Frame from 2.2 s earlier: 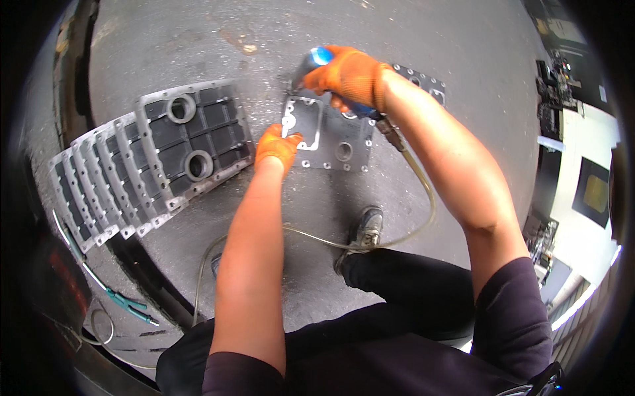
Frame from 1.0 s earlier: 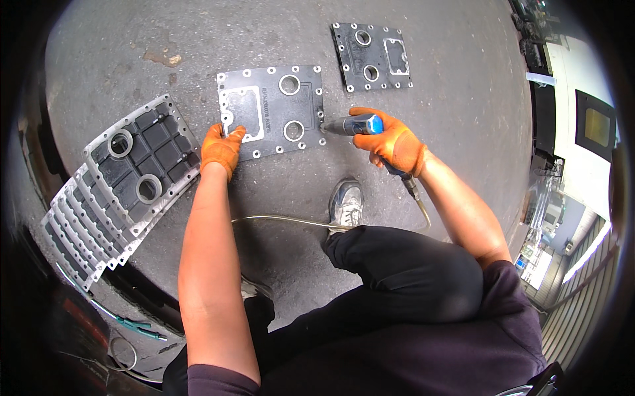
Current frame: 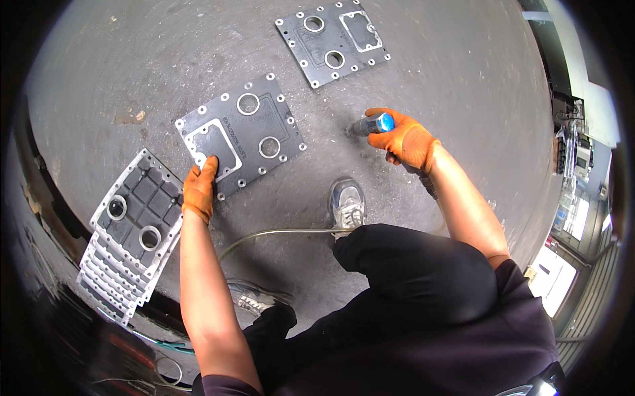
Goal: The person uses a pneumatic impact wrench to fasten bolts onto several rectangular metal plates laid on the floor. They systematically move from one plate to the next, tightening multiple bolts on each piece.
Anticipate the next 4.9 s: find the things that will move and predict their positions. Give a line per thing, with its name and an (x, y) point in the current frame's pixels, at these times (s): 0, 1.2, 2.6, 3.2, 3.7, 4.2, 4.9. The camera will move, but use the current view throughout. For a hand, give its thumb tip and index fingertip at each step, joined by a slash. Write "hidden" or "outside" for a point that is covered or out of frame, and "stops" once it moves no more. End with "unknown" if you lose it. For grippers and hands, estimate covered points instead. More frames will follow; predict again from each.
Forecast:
blue and gray pneumatic tool with air hose: (374, 125) (373, 137) (365, 132) (343, 91) (307, 71) (294, 64) (305, 82)
rectangular gray metal plate with two round holes: (241, 135) (329, 35) stops
rectangular gray metal plate with two round holes: (139, 208) (139, 208) (244, 139) stops
left hand: (212, 156)/(216, 163) (298, 82)/(288, 81) (237, 170)/(241, 129) (246, 172)/(225, 128) (252, 180)/(228, 131) (253, 178)/(230, 129) (256, 177)/(233, 126)
right hand: (372, 140)/(369, 118) (374, 151)/(370, 126) (366, 148)/(363, 120) (340, 112)/(332, 84) (300, 87)/(300, 68) (294, 83)/(295, 64) (302, 98)/(302, 79)

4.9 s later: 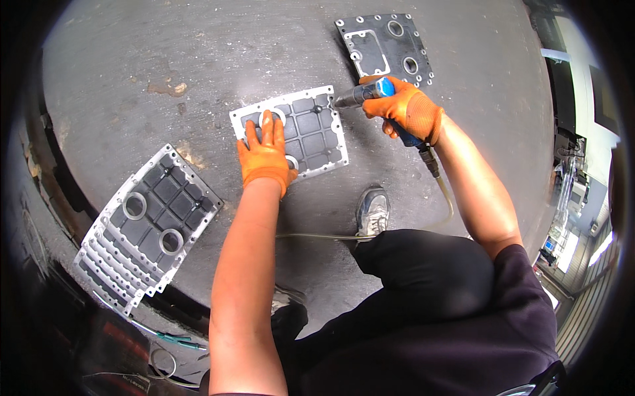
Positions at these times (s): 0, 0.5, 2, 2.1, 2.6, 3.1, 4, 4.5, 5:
blue and gray pneumatic tool with air hose: (369, 93) (371, 102) (365, 91) (359, 92) (379, 100) (372, 101) (368, 100) (373, 116) (368, 117)
right hand: (367, 108)/(362, 89) (368, 121)/(361, 94) (363, 106)/(361, 87) (358, 110)/(355, 88) (374, 115)/(372, 96) (369, 119)/(365, 97) (364, 117)/(359, 95) (368, 134)/(364, 107) (366, 135)/(360, 108)

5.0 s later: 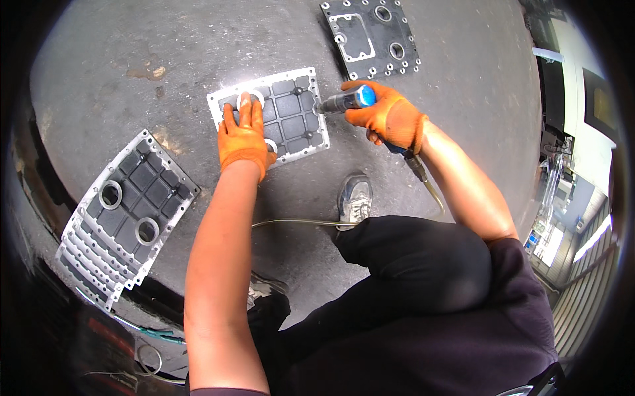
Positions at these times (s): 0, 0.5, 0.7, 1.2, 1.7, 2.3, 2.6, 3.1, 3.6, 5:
blue and gray pneumatic tool with air hose: (351, 99) (361, 120) (362, 124) (351, 131) (363, 143) (359, 153) (354, 157) (337, 160) (339, 160) (311, 167)
left hand: (269, 154)/(255, 101) (267, 152)/(253, 103) (268, 152)/(255, 103) (270, 155)/(255, 101) (269, 151)/(255, 97) (272, 149)/(257, 98) (270, 148)/(253, 98) (271, 149)/(253, 101) (273, 152)/(254, 103) (242, 172)/(231, 139)
right hand: (348, 117)/(343, 91) (358, 137)/(353, 110) (358, 141)/(353, 115) (353, 148)/(342, 119) (361, 163)/(355, 135) (357, 170)/(351, 138) (351, 174)/(344, 140) (336, 177)/(325, 143) (342, 180)/(325, 148) (319, 185)/(292, 158)

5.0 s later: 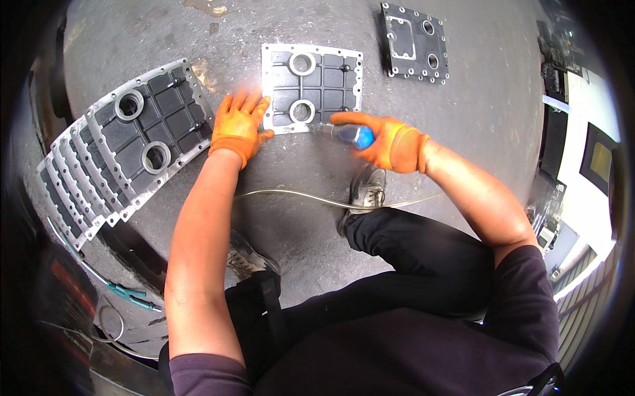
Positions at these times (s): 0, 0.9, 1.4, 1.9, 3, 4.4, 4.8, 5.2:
blue and gray pneumatic tool with air hose: (349, 135) (353, 137) (348, 145) (327, 141) (331, 150) (283, 145) (323, 114) (321, 99)
left hand: (265, 133)/(264, 98) (267, 133)/(266, 98) (269, 137)/(258, 103) (269, 135)/(260, 107) (272, 107)/(272, 74) unknown
right hand: (354, 154)/(332, 122) (363, 154)/(339, 125) (349, 161)/(329, 125) (333, 158)/(310, 125) (340, 168)/(309, 135) (299, 157)/(273, 131) (329, 137)/(312, 101) (328, 122)/(311, 82)

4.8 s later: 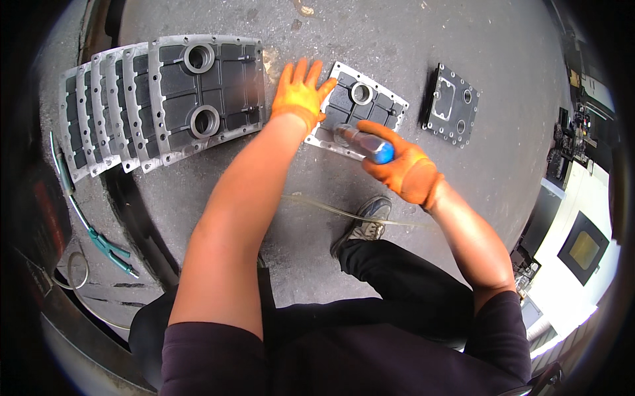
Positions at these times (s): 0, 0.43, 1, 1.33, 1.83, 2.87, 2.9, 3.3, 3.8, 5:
blue and gray pneumatic tool with air hose: (367, 145) (375, 132) (355, 134) (343, 144) (358, 125) (368, 91) (366, 91) (356, 87) (381, 61) (398, 68)
left hand: (321, 113)/(332, 82) (356, 126)/(361, 110) (378, 145)/(374, 122) (373, 146)/(369, 120) (341, 122)/(354, 109) (375, 151)/(374, 124) (375, 149)/(374, 123) (375, 148)/(374, 122) (371, 141)/(376, 120) (372, 161)/(373, 120)
right hand: (366, 165)/(361, 130) (375, 154)/(370, 114) (358, 156)/(345, 119) (350, 163)/(332, 124) (358, 146)/(351, 109) (364, 110)/(362, 83) (364, 109)/(362, 82) (354, 106)/(349, 77) (376, 76)/(374, 58) (393, 81)/(390, 70)

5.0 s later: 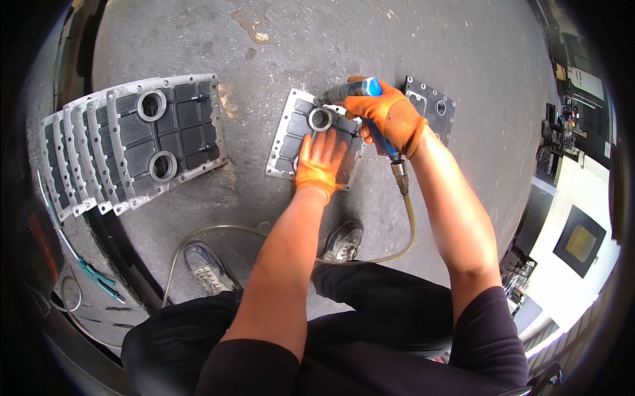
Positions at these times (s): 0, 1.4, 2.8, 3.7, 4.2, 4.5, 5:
blue and gray pneumatic tool with air hose: (354, 91) (380, 102) (379, 126) (403, 188) (399, 187) (400, 187) (401, 198)
rectangular gray metal plate with two round holes: (316, 140) (317, 142) (316, 145) (313, 142) (319, 160) (359, 142) (308, 135)
left hand: (342, 184)/(341, 141) (340, 186)/(339, 144) (337, 186)/(337, 146) (300, 112)/(296, 91) (298, 147)/(291, 129) (318, 147)/(345, 120) (290, 176)/(292, 155)
right hand: (347, 106)/(348, 92) (375, 122)/(373, 101) (378, 138)/(376, 112) (398, 198)/(399, 180) (394, 196)/(396, 174) (395, 197)/(397, 175) (396, 213)/(399, 187)

